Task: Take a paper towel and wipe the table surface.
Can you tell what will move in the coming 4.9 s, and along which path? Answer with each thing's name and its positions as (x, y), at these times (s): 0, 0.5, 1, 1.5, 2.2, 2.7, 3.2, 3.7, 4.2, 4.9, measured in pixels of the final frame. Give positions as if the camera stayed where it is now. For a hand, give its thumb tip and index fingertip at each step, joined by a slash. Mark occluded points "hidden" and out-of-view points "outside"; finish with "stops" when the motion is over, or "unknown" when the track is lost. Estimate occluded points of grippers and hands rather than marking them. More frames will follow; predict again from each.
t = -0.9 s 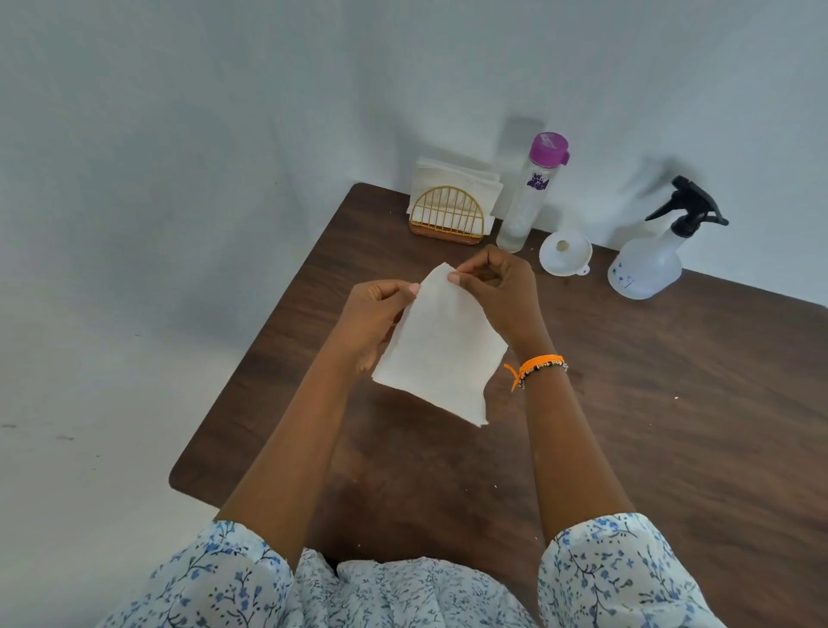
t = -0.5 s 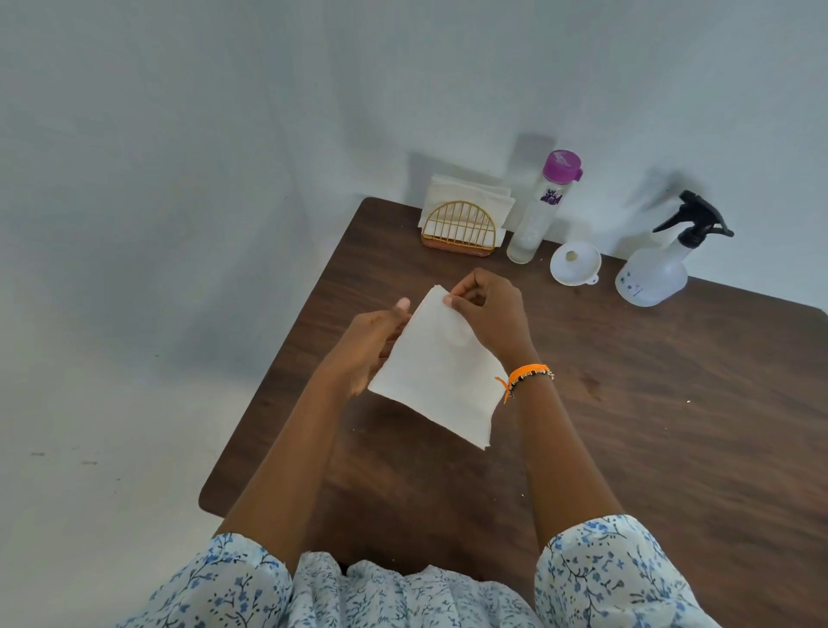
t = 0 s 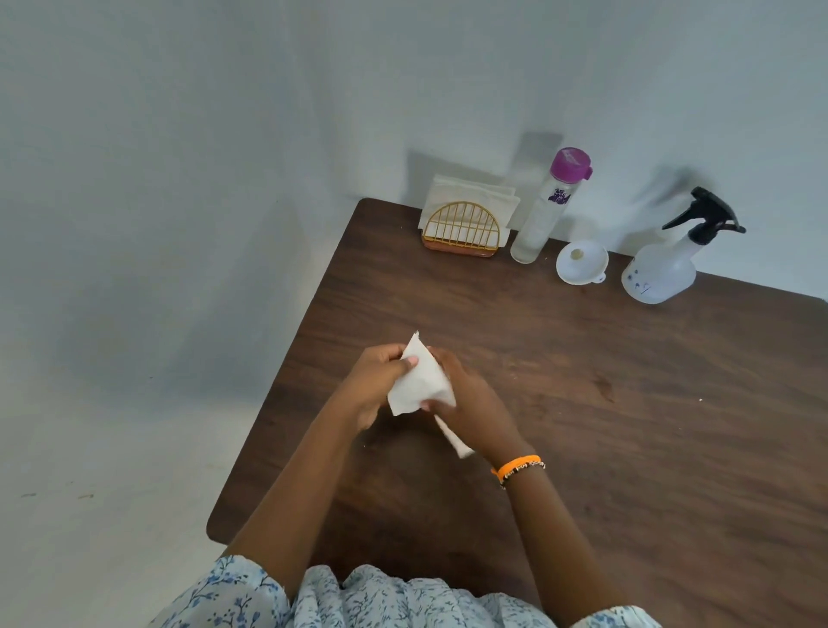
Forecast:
white paper towel: (423, 386) (477, 343) (444, 378) (408, 370) (412, 379) (400, 355) (439, 345) (477, 367) (438, 393) (569, 368)
left hand: (414, 358)/(425, 357) (398, 382)/(411, 386) (386, 399)/(401, 393) (375, 400)/(388, 398) (379, 393)/(392, 390) (382, 397)/(385, 387) (386, 408)/(379, 381) (392, 421)/(372, 364) (394, 424)/(372, 364) (482, 439)/(473, 383)
right hand: (422, 401)/(429, 349) (489, 370)/(485, 346) (450, 397)/(441, 392) (412, 388)/(400, 373) (423, 394)/(417, 398) (410, 385)/(399, 366) (448, 350)/(449, 325) (482, 373)/(476, 362) (443, 402)/(441, 397) (572, 375)/(568, 370)

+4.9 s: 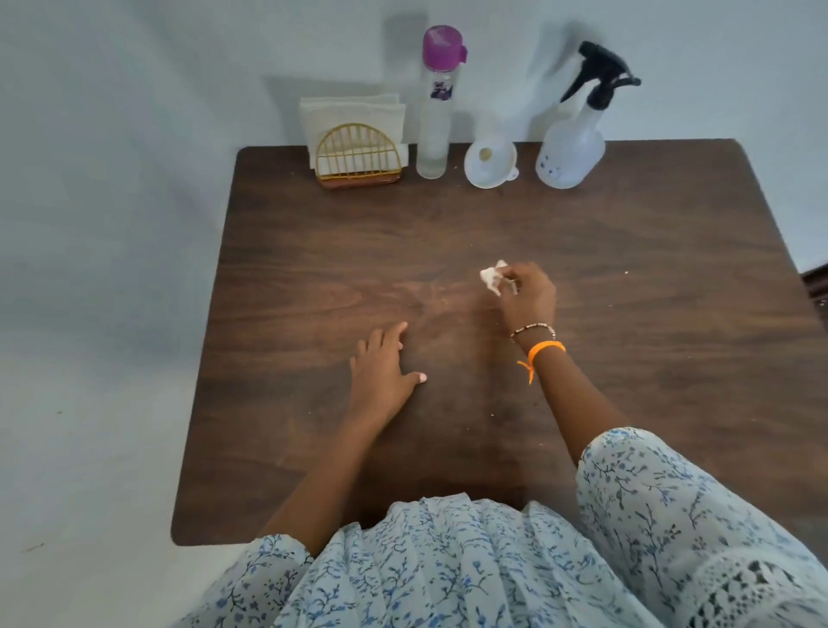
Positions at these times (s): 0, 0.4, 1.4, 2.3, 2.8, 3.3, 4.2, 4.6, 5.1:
white paper towel: (495, 277) (551, 281) (507, 313) (512, 331) (489, 267) (588, 325) (598, 395) (755, 418) outside
left hand: (424, 371)/(404, 319) (467, 371)/(430, 304) (467, 369)/(427, 301) (466, 370)/(420, 303) (463, 368)/(429, 311) (495, 405)/(464, 337) (568, 374)/(561, 352) (706, 411)/(720, 411) outside
right hand: (499, 283)/(495, 279) (566, 283)/(563, 276) (520, 320)/(507, 316) (521, 341)/(510, 331) (505, 266)/(500, 264) (608, 333)/(592, 326) (602, 398)/(599, 386) (752, 424)/(767, 419) outside

